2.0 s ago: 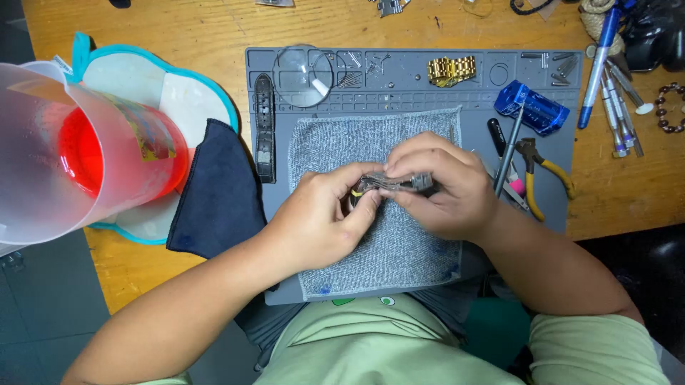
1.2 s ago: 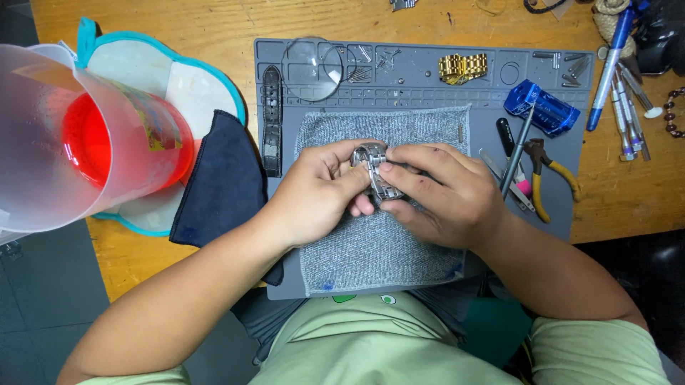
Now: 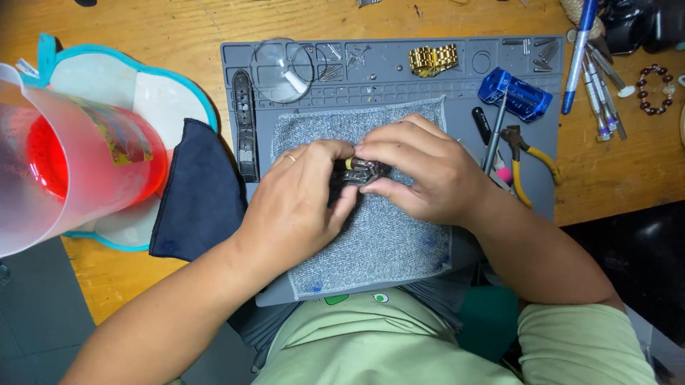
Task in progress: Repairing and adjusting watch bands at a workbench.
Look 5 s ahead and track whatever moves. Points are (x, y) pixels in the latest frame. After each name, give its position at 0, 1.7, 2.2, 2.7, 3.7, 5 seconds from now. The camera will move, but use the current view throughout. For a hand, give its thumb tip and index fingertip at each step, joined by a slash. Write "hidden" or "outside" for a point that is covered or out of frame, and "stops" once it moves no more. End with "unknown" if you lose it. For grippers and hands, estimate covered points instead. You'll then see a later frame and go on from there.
silver metal-band watch: (362, 172) (384, 179) (376, 177) (372, 176) (371, 172) (359, 181)
thin yellow rubber band: hidden hidden hidden hidden (424, 131) (404, 166)
left hand: (350, 188)/(346, 148) (374, 196)/(374, 160) (372, 191)/(370, 151) (368, 191)/(368, 152) (368, 193)/(358, 148) (341, 206)/(375, 159)

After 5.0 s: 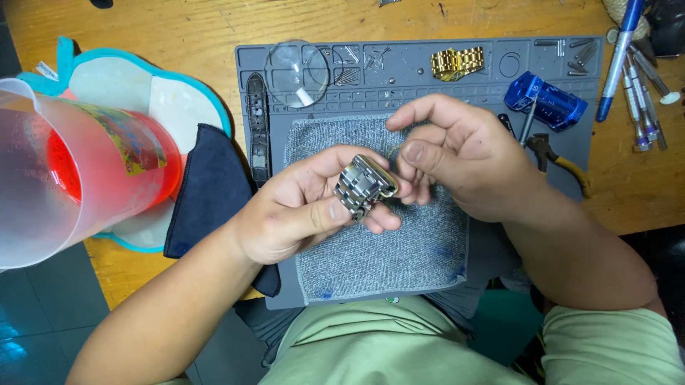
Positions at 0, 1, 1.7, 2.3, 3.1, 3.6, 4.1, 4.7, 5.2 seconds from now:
silver metal-band watch: (365, 186) (372, 161) (372, 163) (387, 187) (374, 180) (340, 178) (303, 134) (305, 117) (358, 147)
thin yellow rubber band: (413, 171) (422, 120) (381, 179) (366, 190) (359, 200) (382, 219) (376, 157) (396, 137) (425, 143)
left hand: (346, 212)/(383, 165) (357, 193)/(364, 144) (365, 182)/(369, 164) (353, 186)/(379, 176) (346, 181)/(374, 166) (311, 169)/(360, 157) (262, 128)/(326, 99) (269, 122)/(318, 81) (332, 157)/(358, 114)
right hand: (410, 152)/(395, 131) (429, 171)/(401, 110) (385, 235)/(379, 202) (379, 254)/(370, 226) (377, 258)/(376, 216) (406, 297)/(447, 273) (458, 175)/(479, 191) (547, 133)/(496, 121) (565, 125)/(423, 45)

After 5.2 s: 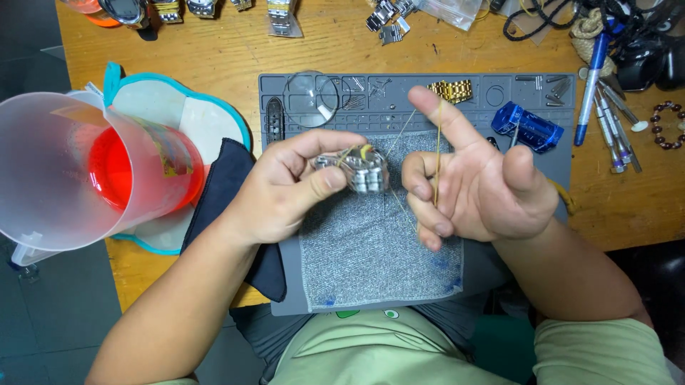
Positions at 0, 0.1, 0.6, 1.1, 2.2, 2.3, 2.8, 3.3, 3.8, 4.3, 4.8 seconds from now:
silver metal-band watch: (361, 170) (369, 180) (369, 177) (372, 179) (373, 183) (373, 182) (375, 183) (369, 179) (367, 161) (368, 160) (358, 175)
thin yellow rubber band: (415, 166) (414, 161) (400, 171) (404, 172) (399, 173) (399, 174) (389, 175) (375, 183) (370, 179) (375, 179) (367, 218)
left hand: (339, 178)/(361, 143) (353, 194)/(369, 159) (360, 196)/(367, 159) (369, 197)/(367, 153) (368, 200)/(376, 162) (367, 199)/(367, 152) (371, 200)/(369, 163) (363, 194)/(362, 159) (359, 184)/(355, 151) (340, 177)/(359, 158) (326, 176)/(358, 168)
right hand: (515, 150)/(411, 91) (511, 151)/(406, 95) (472, 199)/(377, 150) (456, 218)/(383, 153) (437, 212)/(379, 152) (436, 217)/(379, 158) (418, 222)/(369, 167) (419, 236)/(367, 172) (386, 240)/(370, 198) (394, 198)/(388, 180) (387, 272)/(417, 267)

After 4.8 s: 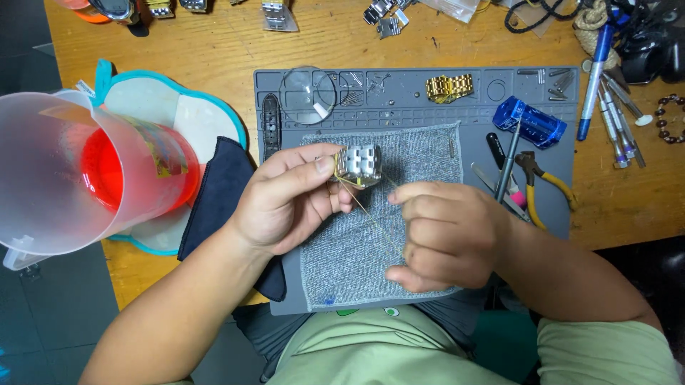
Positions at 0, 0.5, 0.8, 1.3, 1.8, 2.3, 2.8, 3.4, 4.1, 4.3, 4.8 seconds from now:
silver metal-band watch: (359, 165) (367, 178) (376, 176) (370, 169) (354, 135) (361, 147) (347, 141) (357, 171) (372, 169) (372, 166) (363, 160)
thin yellow rubber band: (367, 210) (406, 178) (408, 149) (396, 177) (352, 158) (347, 162) (354, 163) (369, 185) (381, 155) (386, 159) (371, 156)
left hand: (324, 165)/(358, 157) (336, 180)/(371, 157) (348, 186)/(371, 154) (363, 188)/(364, 151) (336, 154)/(340, 127) (327, 153)/(355, 135) (314, 147)/(346, 136) (330, 175)/(362, 150) (350, 183)/(365, 149) (352, 188)/(360, 149) (363, 178)/(356, 146)
right hand: (387, 265)/(419, 260) (475, 143)/(485, 170) (506, 186)/(418, 115) (472, 249)/(382, 163) (381, 241)/(365, 205) (390, 188)/(380, 169) (391, 184)/(385, 167) (415, 185)/(434, 200) (506, 187)/(377, 137) (532, 184)/(382, 140) (503, 220)/(373, 152)

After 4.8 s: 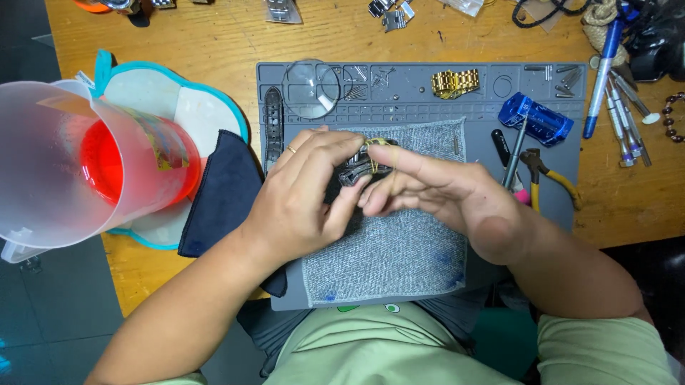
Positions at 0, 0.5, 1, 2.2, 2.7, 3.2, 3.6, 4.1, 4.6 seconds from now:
silver metal-band watch: (365, 163) (363, 151) (372, 167) outside outside stops
thin yellow rubber band: (372, 156) (370, 148) (369, 167) hidden outside stops
clear plastic zip bag: (463, 5) (463, 5) (463, 5) (463, 5) outside (413, 82) (352, 222) (422, 128) (436, 118)
left hand: (364, 177)/(357, 144) (363, 176)/(349, 140) (366, 182)/(363, 143) (381, 220)/(357, 219) (386, 222)/(363, 217) (375, 195)/(364, 187) (399, 211)/(315, 176) (356, 171)/(338, 135) (361, 191)/(371, 166)
right hand: (515, 228)/(374, 150) (392, 245)/(378, 192) (406, 169)/(402, 108) (289, 1)/outside outside unknown

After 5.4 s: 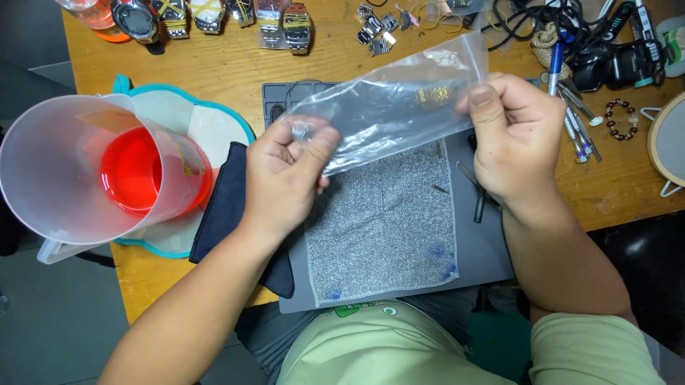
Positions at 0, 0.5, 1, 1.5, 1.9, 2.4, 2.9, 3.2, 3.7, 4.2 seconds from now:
silver metal-band watch: (298, 29) (298, 29) (298, 29) (298, 29) (300, 29) (366, 227) (354, 237) (342, 248) (357, 239) (367, 232)
thin yellow rubber band: (298, 28) (298, 28) (298, 28) (298, 28) (302, 27) (363, 222) (352, 232) hidden hidden hidden
clear plastic zip bag: (387, 105) (387, 120) (383, 132) (343, 203) (355, 213) (350, 211) (355, 232) (360, 229) (391, 203) (412, 194)
left hand: (324, 137)/(332, 136) (282, 116)/(296, 100) (355, 188)/(285, 110) (370, 218)/(320, 156) (376, 222)/(335, 162) (371, 236)/(345, 159) (379, 252)/(371, 177) (374, 272)/(383, 187) (370, 263)/(397, 220) (380, 254)/(394, 229)
right hand: (471, 90)/(457, 108) (468, 105)/(453, 71) (469, 107)/(445, 82) (306, 47)/(314, 29) (304, 50)/(304, 24) (407, 245)/(378, 219) (399, 263)/(359, 231) (404, 240)/(403, 232) (417, 198)/(445, 185) (432, 136)/(440, 145)

